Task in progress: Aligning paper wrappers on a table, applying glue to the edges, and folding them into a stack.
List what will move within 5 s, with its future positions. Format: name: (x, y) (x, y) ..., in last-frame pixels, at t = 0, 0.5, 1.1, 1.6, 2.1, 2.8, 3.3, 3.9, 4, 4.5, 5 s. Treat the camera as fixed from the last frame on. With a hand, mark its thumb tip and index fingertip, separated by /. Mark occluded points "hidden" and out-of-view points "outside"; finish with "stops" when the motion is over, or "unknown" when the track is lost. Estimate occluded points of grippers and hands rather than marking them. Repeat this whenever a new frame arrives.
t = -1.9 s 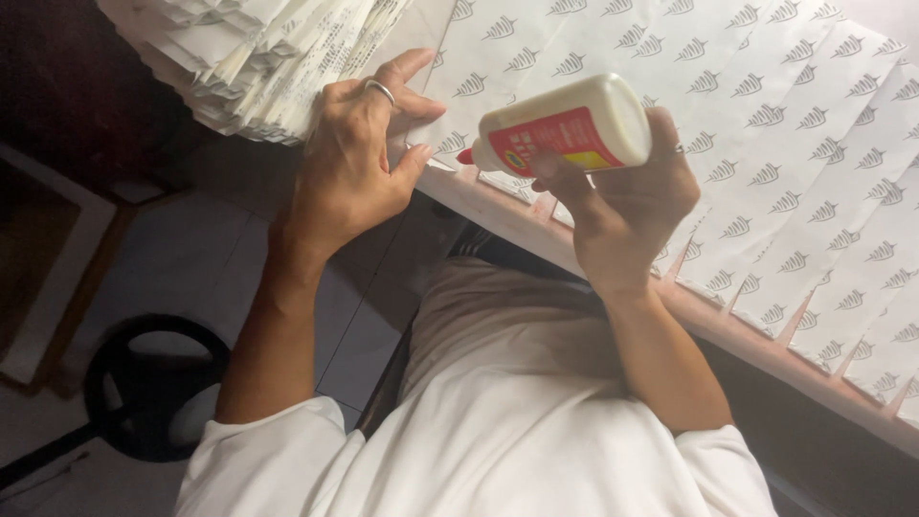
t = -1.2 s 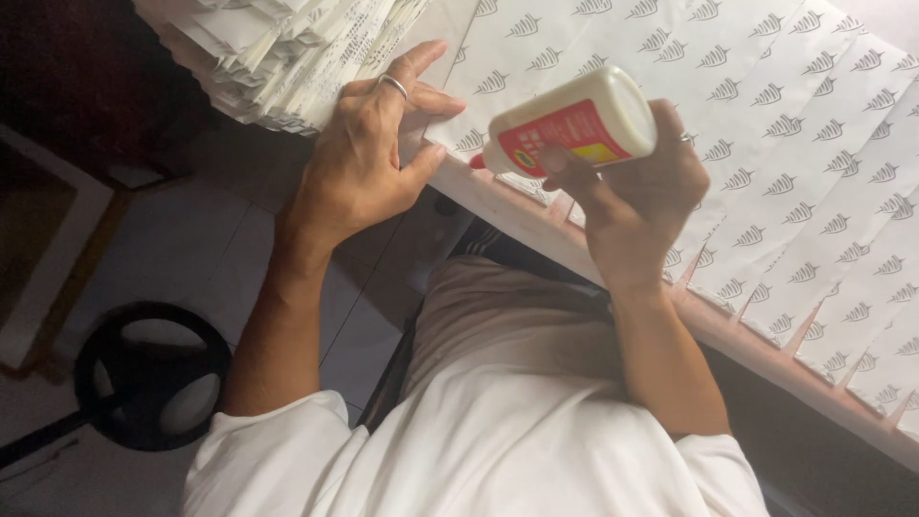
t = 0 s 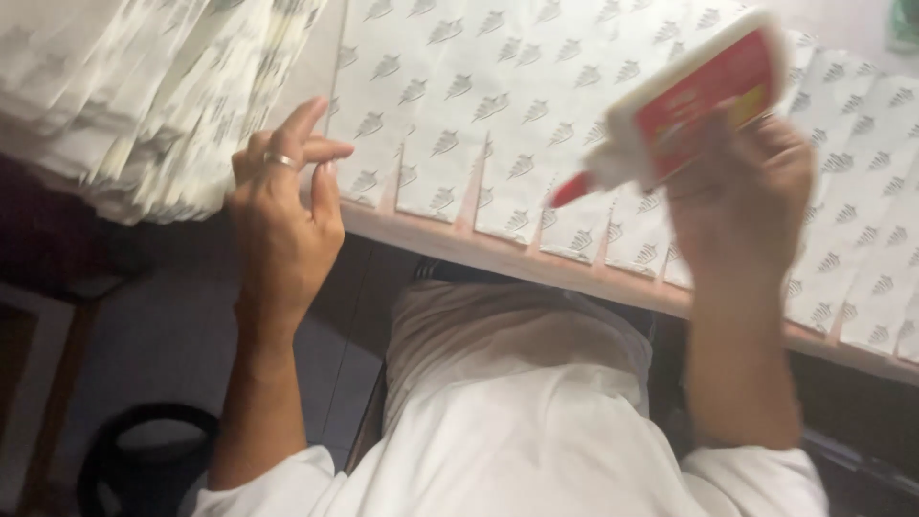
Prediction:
white glue bottle with red label: (689, 103) hidden hidden hidden hidden outside stops
left hand: (322, 163)/(320, 104) (453, 183)/(467, 177) (893, 319)/(822, 308) (917, 342)/outside (889, 326)/outside (904, 338)/outside (895, 330)/(895, 337) (908, 324)/outside (913, 317)/outside (885, 329)/(906, 337) (872, 340)/(893, 343)

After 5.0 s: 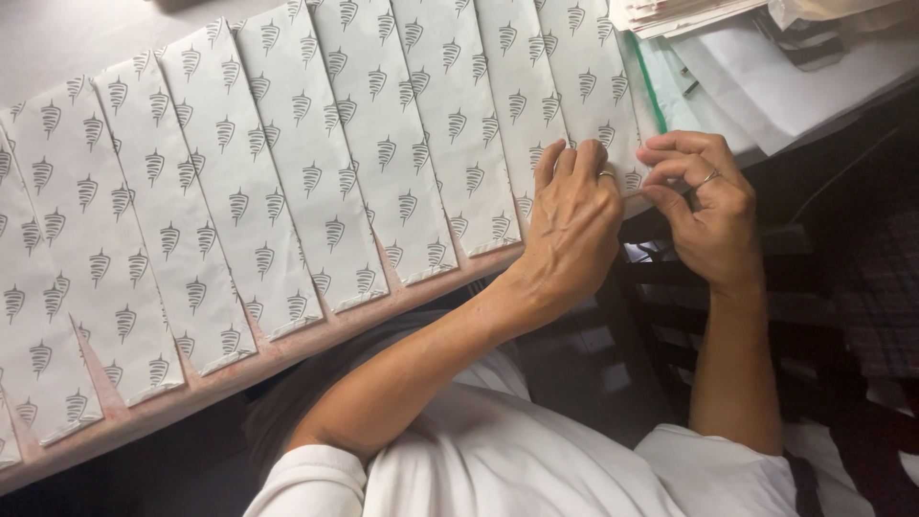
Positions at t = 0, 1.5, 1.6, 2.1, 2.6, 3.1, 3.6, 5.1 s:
left hand: (585, 212)/(600, 205) (574, 198)/(602, 176) (577, 204)/(599, 184) (579, 180)/(600, 175) (598, 187)/(601, 170) (597, 195)/(599, 176) (591, 191)/(601, 174) (544, 234)/(546, 231)
right hand: (642, 180)/(648, 181) (638, 170)/(667, 158) (640, 168)/(668, 160) (642, 164)/(664, 161) (640, 157)/(657, 162) (631, 154)/(657, 159) (632, 162)/(655, 157) (577, 214)/(578, 208)

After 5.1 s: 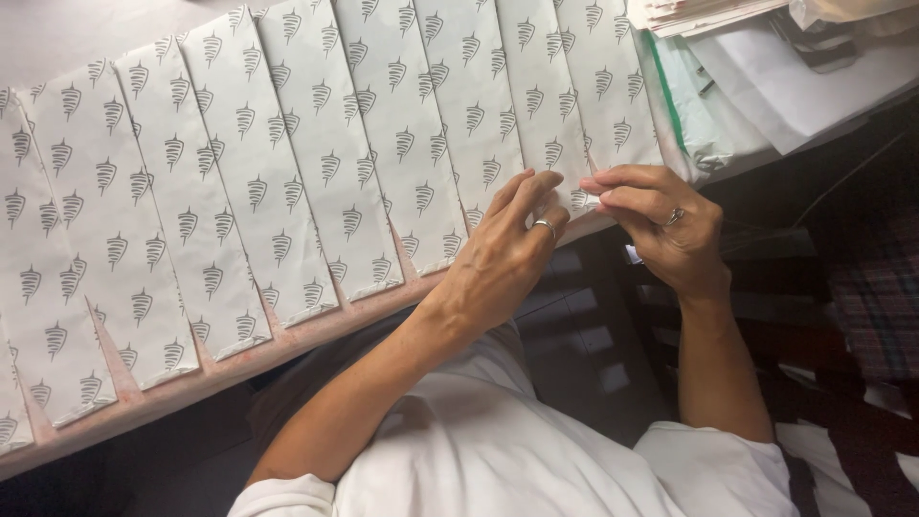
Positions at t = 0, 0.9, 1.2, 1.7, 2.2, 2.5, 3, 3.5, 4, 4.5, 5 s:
printed white paper wrapper: (546, 98) (544, 101) (548, 104) (548, 104) (547, 105) (545, 111) (542, 105) (543, 104) (537, 107) (540, 117) (540, 117)
left hand: (558, 225)/(559, 222) (551, 228)/(551, 228) (552, 234)/(551, 233) (551, 217)/(544, 212) (545, 215)/(541, 207) (533, 215)/(542, 205) (546, 216)/(542, 195) (533, 222)/(549, 201) (553, 244)/(547, 239) (487, 242)/(484, 235) (484, 244)/(488, 241)
right hand: (590, 207)/(593, 200) (586, 207)/(583, 205) (590, 213)/(586, 211) (585, 203)/(596, 207) (582, 202)/(602, 204) (581, 187)/(601, 179) (586, 183)/(598, 184) (576, 182)/(595, 178) (604, 180)/(599, 184) (513, 237)/(513, 224) (513, 239)/(512, 226)

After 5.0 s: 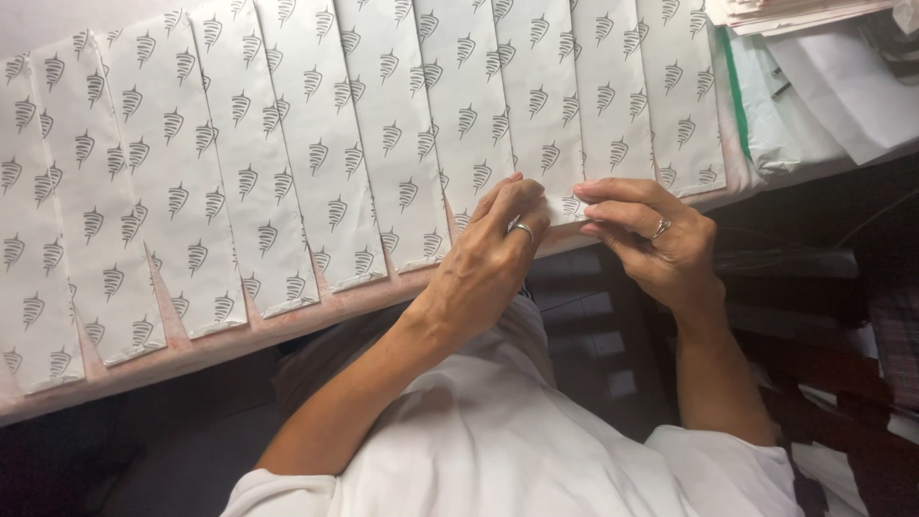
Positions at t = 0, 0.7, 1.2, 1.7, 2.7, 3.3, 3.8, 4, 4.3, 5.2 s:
printed white paper wrapper: (472, 121) (472, 121) (472, 121) (472, 121) (468, 129) (466, 128) (469, 136) stops
left hand: (543, 227)/(547, 224) (539, 234)/(533, 237) (535, 230)/(535, 229) (556, 225)/(544, 218) (461, 261)/(464, 260) (466, 255)/(465, 260) (470, 263)/(474, 260) (469, 260)/(469, 259) (473, 253)/(468, 259) (472, 246)/(464, 236)
right hand: (575, 225)/(577, 210) (580, 224)/(586, 226) (555, 215)/(586, 203) (581, 203)/(592, 200) (521, 248)/(514, 231) (510, 238)/(502, 231) (518, 247)/(511, 246) (513, 245)/(512, 245) (506, 242)/(515, 244) (510, 229)/(510, 226)

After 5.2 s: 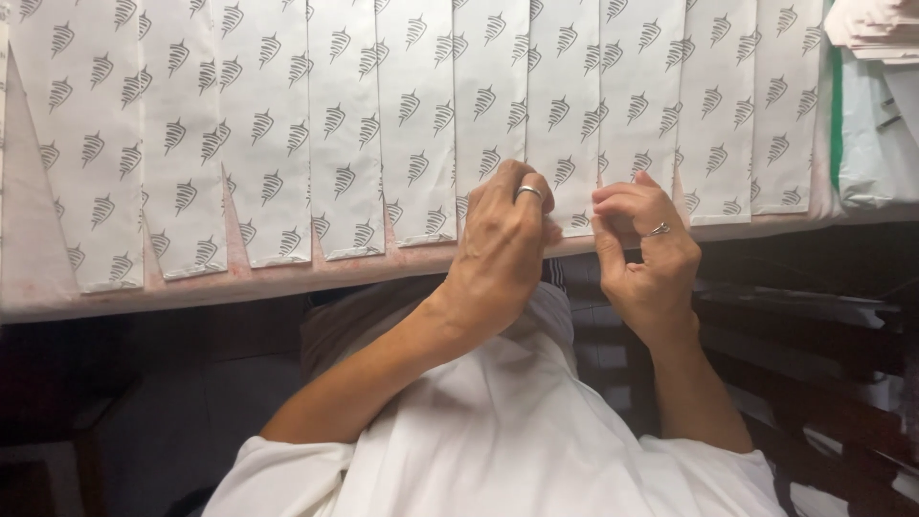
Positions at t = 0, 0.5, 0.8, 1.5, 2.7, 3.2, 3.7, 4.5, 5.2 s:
left hand: (546, 226)/(543, 213) (520, 239)/(546, 232) (451, 240)/(466, 231) (461, 234)/(459, 243) (465, 243)/(465, 243) (489, 230)/(478, 228) (453, 237)/(467, 233) (386, 249)/(383, 246) (395, 261)/(390, 268)
right hand: (592, 214)/(595, 210) (594, 207)/(592, 200) (521, 239)/(511, 225) (513, 237)/(505, 231) (488, 236)/(510, 217) (517, 228)/(512, 224) (511, 228)/(508, 212) (441, 235)/(415, 231) (445, 250)/(438, 257)

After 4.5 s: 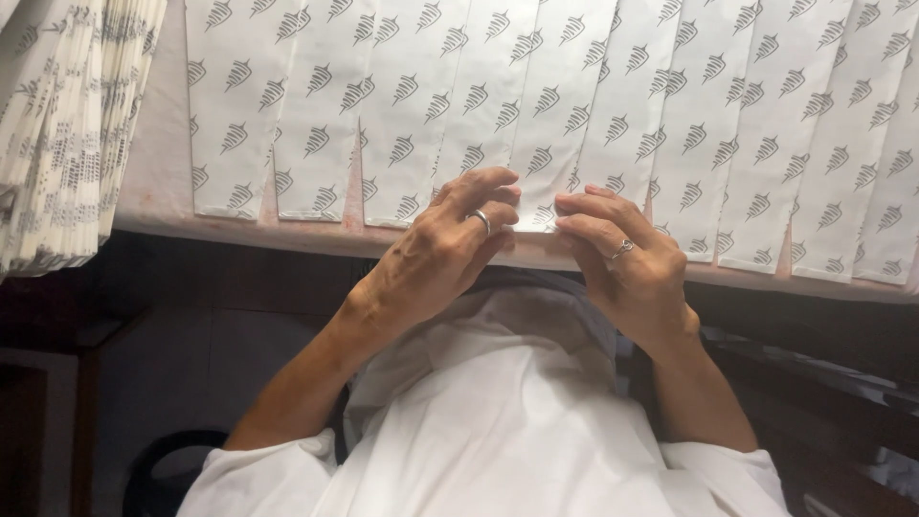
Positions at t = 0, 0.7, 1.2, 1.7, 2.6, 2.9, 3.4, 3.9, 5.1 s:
printed white paper wrapper: (557, 112) (554, 124) (553, 126) (550, 127) (552, 123) (552, 124) (542, 123) stops
left hand: (509, 232)/(513, 229) (516, 246)/(506, 251) (518, 235)/(504, 245) (514, 239)/(508, 232) (502, 237)/(510, 222) (481, 249)/(516, 234) (429, 231)/(437, 224) (430, 227)/(434, 230) (442, 235)/(427, 236)
right hand: (566, 230)/(551, 221) (562, 246)/(557, 251) (553, 240)/(558, 248) (529, 238)/(551, 221) (538, 231)/(555, 213) (566, 235)/(557, 218) (482, 232)/(467, 219) (480, 238)/(469, 232) (462, 234)/(464, 226)

